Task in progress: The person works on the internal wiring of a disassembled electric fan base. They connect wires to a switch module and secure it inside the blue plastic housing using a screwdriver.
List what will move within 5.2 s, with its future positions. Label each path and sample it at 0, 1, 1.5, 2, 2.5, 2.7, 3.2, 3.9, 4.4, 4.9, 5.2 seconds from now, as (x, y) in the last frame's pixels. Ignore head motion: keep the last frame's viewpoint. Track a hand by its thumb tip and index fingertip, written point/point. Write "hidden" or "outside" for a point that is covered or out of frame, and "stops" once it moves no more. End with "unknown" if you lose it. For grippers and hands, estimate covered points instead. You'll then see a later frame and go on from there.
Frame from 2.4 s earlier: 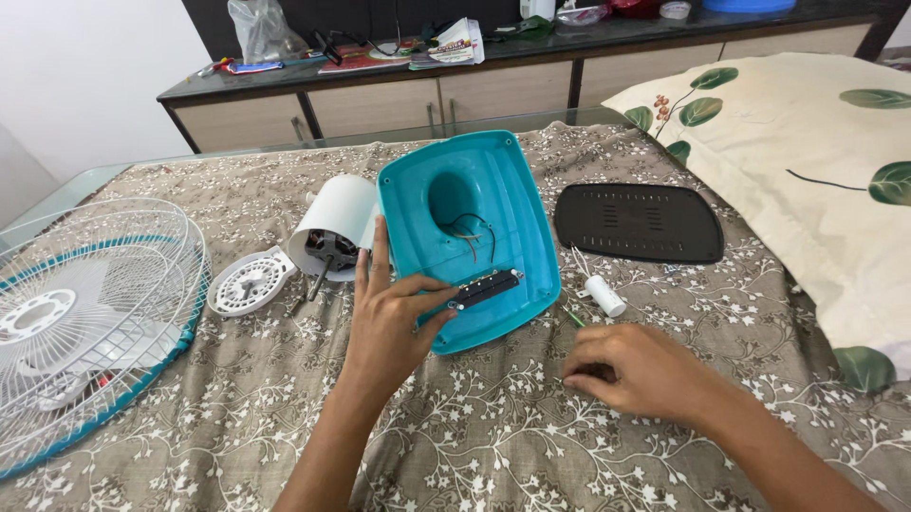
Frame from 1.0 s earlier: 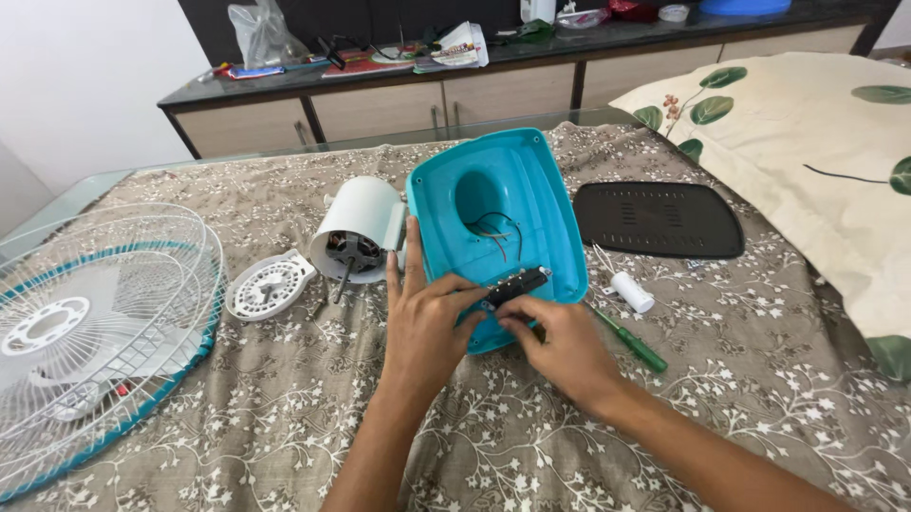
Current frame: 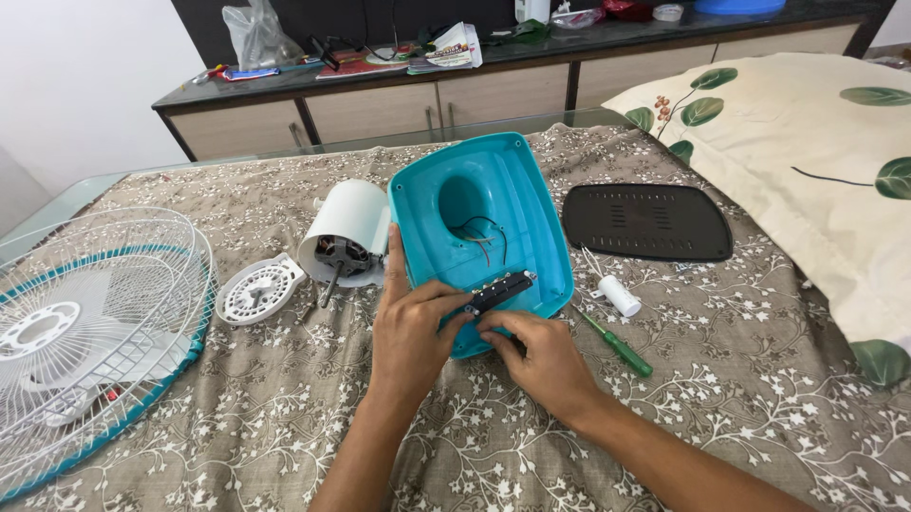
left hand: (465, 318)/(465, 295) (439, 301)/(389, 241) (440, 301)/(395, 249) (439, 302)/(394, 251) (448, 304)/(404, 247) stops
right hand: (486, 339)/(480, 323) (497, 345)/(490, 331) (494, 352)/(492, 338) (507, 354)/(490, 346) (486, 320)/(477, 305) (489, 321)/(483, 303) (483, 325)/(482, 315) (486, 316)/(485, 309) (482, 309)/(485, 301) (476, 317)/(481, 306) (477, 317)/(485, 307)

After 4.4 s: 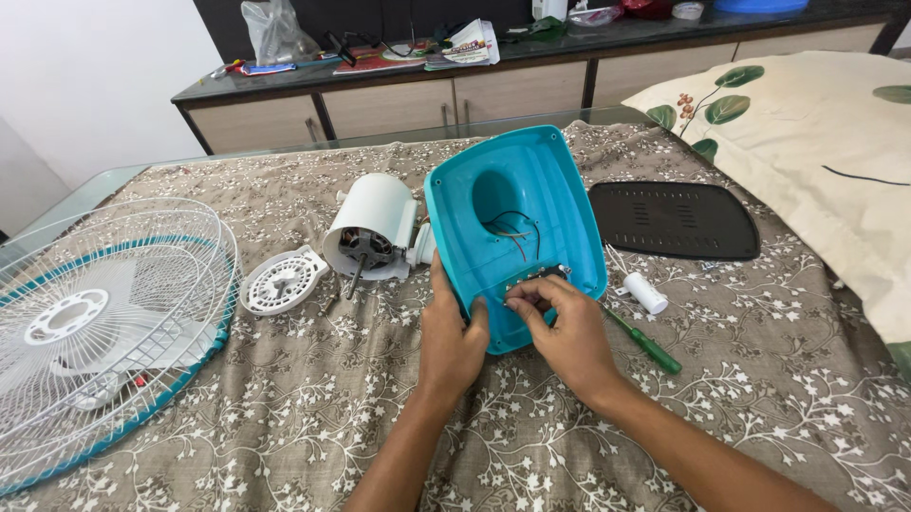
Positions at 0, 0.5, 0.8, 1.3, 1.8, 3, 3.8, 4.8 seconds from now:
green-handled screwdriver: (643, 341) (643, 341) (643, 341) (643, 341) (630, 332) (566, 330) (559, 325) (557, 328)
left hand: (478, 298)/(435, 241) (474, 300)/(433, 244) (474, 300)/(433, 245) (479, 300)/(436, 246) (485, 302)/(452, 254) (498, 309)/(465, 256) (502, 309)/(468, 258) (500, 304)/(471, 264)
right hand: (510, 303)/(512, 295) (505, 311)/(509, 300) (505, 310)/(513, 301) (514, 295)/(516, 290) (625, 342)/(655, 334) (545, 333)/(546, 320) (538, 328)/(541, 317) (532, 327)/(542, 323)

